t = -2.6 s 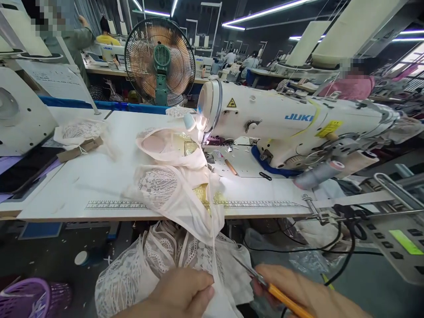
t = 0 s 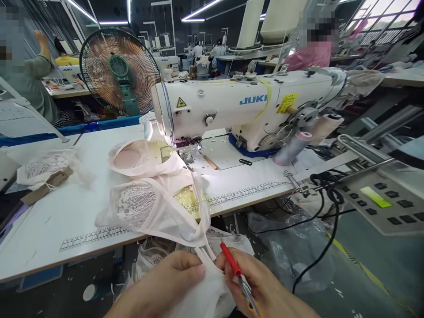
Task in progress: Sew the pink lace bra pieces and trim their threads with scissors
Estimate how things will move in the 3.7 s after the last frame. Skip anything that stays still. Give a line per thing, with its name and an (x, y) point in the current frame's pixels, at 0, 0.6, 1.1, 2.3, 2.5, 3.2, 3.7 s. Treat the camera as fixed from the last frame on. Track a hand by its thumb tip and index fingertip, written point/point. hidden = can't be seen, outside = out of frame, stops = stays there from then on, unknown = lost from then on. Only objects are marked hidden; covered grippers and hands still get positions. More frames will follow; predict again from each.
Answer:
orange and red handled scissors: (242, 283) (228, 269) (228, 275) (243, 283) (246, 283) (242, 305) (244, 296)
pink lace bra piece: (209, 294) (206, 287) (206, 293) (202, 301) (202, 300) (216, 315) (204, 310)
left hand: (211, 267)/(195, 289) (202, 267)/(202, 285) (203, 269)/(197, 292) (194, 276)/(189, 299) unknown
right hand: (235, 291)/(227, 283) (213, 268)/(213, 268) (213, 272)/(229, 276) (223, 284)/(230, 287) (222, 279)/(222, 276) (226, 299)/(238, 305) (223, 306)/(222, 288)

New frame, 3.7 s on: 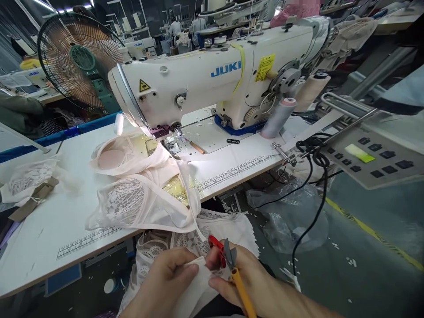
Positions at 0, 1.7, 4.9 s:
left hand: (197, 263)/(203, 276) (194, 266)/(193, 282) outside
right hand: (215, 283)/(213, 267) (229, 304)/(246, 295) unknown

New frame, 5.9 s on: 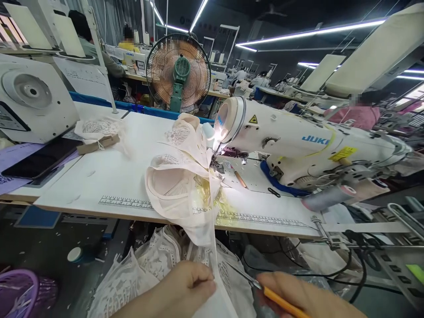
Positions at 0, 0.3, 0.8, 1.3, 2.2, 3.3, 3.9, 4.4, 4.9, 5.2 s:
orange and red handled scissors: hidden (252, 277) (252, 274) (259, 293) (263, 287) (262, 312) outside outside outside (246, 300)
pink lace bra piece: (215, 302) (213, 298) (210, 303) (220, 304) (230, 311) outside (225, 313) (226, 312) (231, 314) (214, 299)
left hand: (218, 285)/(205, 299) (213, 286)/(203, 298) (207, 286)/(198, 298) (206, 279)/(209, 291) unknown

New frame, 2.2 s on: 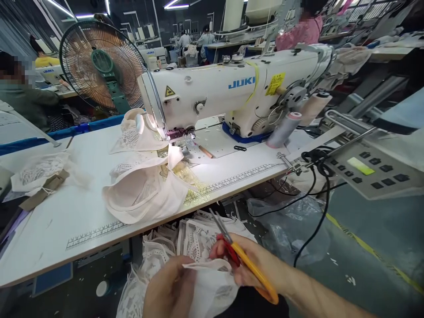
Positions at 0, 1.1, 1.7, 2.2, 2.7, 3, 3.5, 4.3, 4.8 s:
orange and red handled scissors: (236, 249) (238, 272) (241, 282) (241, 278) (247, 274) (226, 267) (243, 255) (249, 243) hidden
pink lace bra piece: (211, 287) (219, 300) (211, 289) (211, 288) (210, 290) (193, 286) (209, 279) (222, 269) (226, 266)
right hand: (229, 290)/(222, 259) (222, 286)/(237, 280) outside/(250, 302) (244, 303)/(261, 299) (231, 294)/(231, 272) (204, 286)/(207, 269) (224, 275)/(229, 264) (248, 276)/(251, 262) unknown

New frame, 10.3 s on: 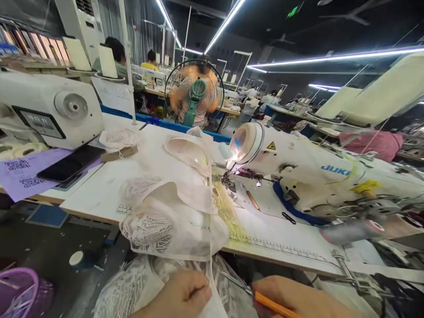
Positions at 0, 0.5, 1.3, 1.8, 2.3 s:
orange and red handled scissors: (258, 297) (248, 281) (252, 278) (262, 308) outside
pink lace bra piece: (213, 305) (216, 311) (212, 308) (223, 305) outside
left hand: (216, 289)/(197, 302) (207, 294)/(202, 309) (204, 281)/(201, 301) (210, 274)/(207, 245) (228, 286)/(216, 289)
right hand: outside (253, 305)/(260, 302) (253, 313)/(265, 290) (243, 307)/(250, 312) (253, 317)/outside

